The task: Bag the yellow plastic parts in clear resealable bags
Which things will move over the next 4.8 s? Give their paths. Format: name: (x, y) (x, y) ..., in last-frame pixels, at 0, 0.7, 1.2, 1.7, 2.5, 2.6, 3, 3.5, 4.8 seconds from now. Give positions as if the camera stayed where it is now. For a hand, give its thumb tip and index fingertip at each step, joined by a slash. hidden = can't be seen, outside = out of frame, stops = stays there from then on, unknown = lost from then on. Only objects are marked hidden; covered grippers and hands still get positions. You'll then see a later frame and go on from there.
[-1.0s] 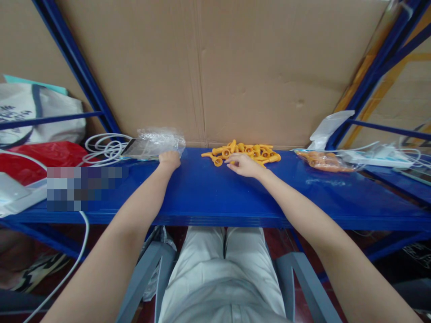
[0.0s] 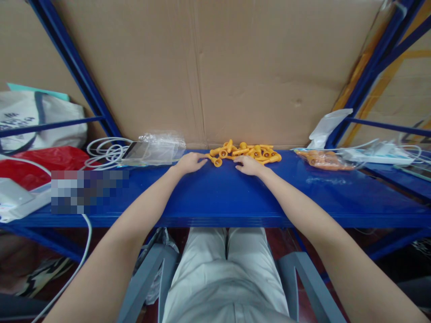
clear plastic bag with colorful header: (326, 160) (326, 160) (329, 161) (330, 160) (303, 141) (301, 138) (265, 133) (238, 148) (235, 144)
left hand: (206, 160)/(208, 158) (226, 161)/(222, 161) (224, 161)/(224, 161) (225, 162)/(227, 160) (225, 162)/(228, 160) (225, 162)/(228, 161) (225, 156)/(222, 136) (219, 157)/(225, 146) (224, 145)/(228, 146)
right hand: (237, 166)/(229, 164) (279, 142)/(276, 139) (316, 158)/(307, 151) (314, 150)/(303, 148) (312, 133)/(299, 135) (314, 130)/(300, 132) (288, 121)/(284, 128) (261, 133)/(264, 144) (239, 143)/(235, 139)

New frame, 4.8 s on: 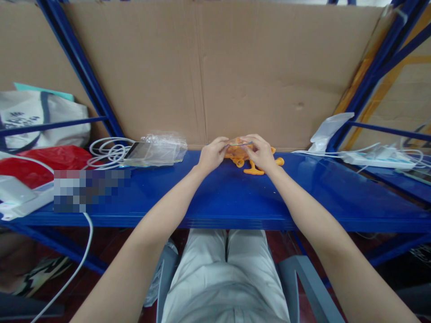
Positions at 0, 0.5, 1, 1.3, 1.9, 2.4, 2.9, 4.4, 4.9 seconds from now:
clear plastic bag with colorful header: (237, 146) (239, 145) (237, 144) (235, 142) (236, 136) (235, 144) (235, 145) (232, 144) (230, 144)
left hand: (226, 146)/(230, 148) (226, 148)/(222, 146) (225, 141)/(230, 140) (222, 138)/(222, 130) (223, 137)/(226, 135) (222, 134)/(224, 138) (227, 141)/(225, 142) (227, 137)/(226, 144) (226, 144)/(225, 147)
right hand: (240, 145)/(237, 141) (250, 136)/(246, 138) (251, 137)/(245, 136) (249, 141)/(241, 138) (251, 143)/(243, 138) (249, 138)/(247, 139) (247, 137)/(248, 141) (243, 139)/(244, 141) (242, 142)/(243, 141)

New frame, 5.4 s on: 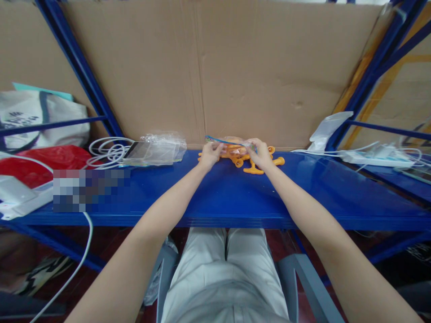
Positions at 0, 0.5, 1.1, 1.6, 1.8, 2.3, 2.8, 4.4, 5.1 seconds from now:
clear plastic bag with colorful header: (231, 146) (232, 142) (236, 120) (230, 139) (228, 143) (231, 150) (234, 150) (248, 145) (245, 151)
left hand: (224, 144)/(224, 144) (226, 135)/(224, 139) (221, 126)/(219, 126) (211, 127)/(215, 124) (215, 139)/(217, 138) (218, 141)/(221, 147) (221, 138)/(221, 152) (225, 148)/(227, 156) (228, 151)/(225, 157)
right hand: (244, 146)/(243, 147) (245, 136)/(245, 139) (259, 125)/(254, 126) (249, 135)/(242, 136) (246, 149)/(238, 150) (243, 143)/(248, 141) (247, 141)/(252, 149) (268, 139)/(270, 144) (263, 138)/(264, 140)

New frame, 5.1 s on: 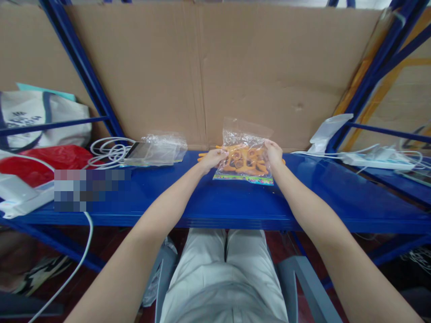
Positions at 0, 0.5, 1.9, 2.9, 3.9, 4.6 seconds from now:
clear plastic bag with colorful header: (245, 153) (237, 157) (241, 153) (226, 137) (227, 126) (226, 121)
left hand: (229, 152)/(225, 158) (219, 153)/(220, 155) (220, 140)/(219, 147) (204, 137)/(206, 144) (210, 143)/(211, 146) (235, 155)/(243, 141)

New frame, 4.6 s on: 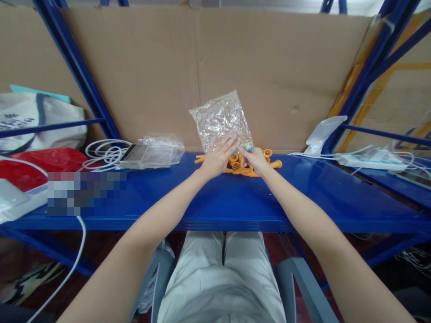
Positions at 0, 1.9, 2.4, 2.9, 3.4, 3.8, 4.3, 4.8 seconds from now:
clear plastic bag with colorful header: (222, 123) hidden (160, 145) stops
yellow plastic T-shaped part: hidden hidden hidden hidden (211, 155) (213, 144) (232, 148) (234, 149)
right hand: (234, 145)/(242, 157) (231, 168)/(230, 174) (231, 169)/(228, 173) (229, 171)/(227, 171) (230, 169)/(227, 172) (233, 160)/(229, 162) (238, 143)/(235, 143) (240, 140)/(239, 147)

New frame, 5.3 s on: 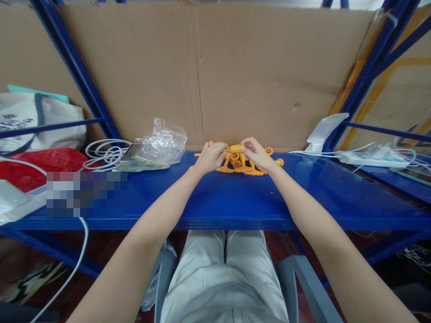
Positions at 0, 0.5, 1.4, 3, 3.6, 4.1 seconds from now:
left hand: (224, 153)/(227, 151) (224, 156)/(227, 155) (225, 160)/(229, 158) (193, 161)/(192, 157) (189, 163)/(188, 160) (187, 163)/(189, 158)
right hand: (239, 147)/(241, 146) (242, 158)/(238, 150) (240, 161)/(234, 156) (245, 156)/(240, 150) stops

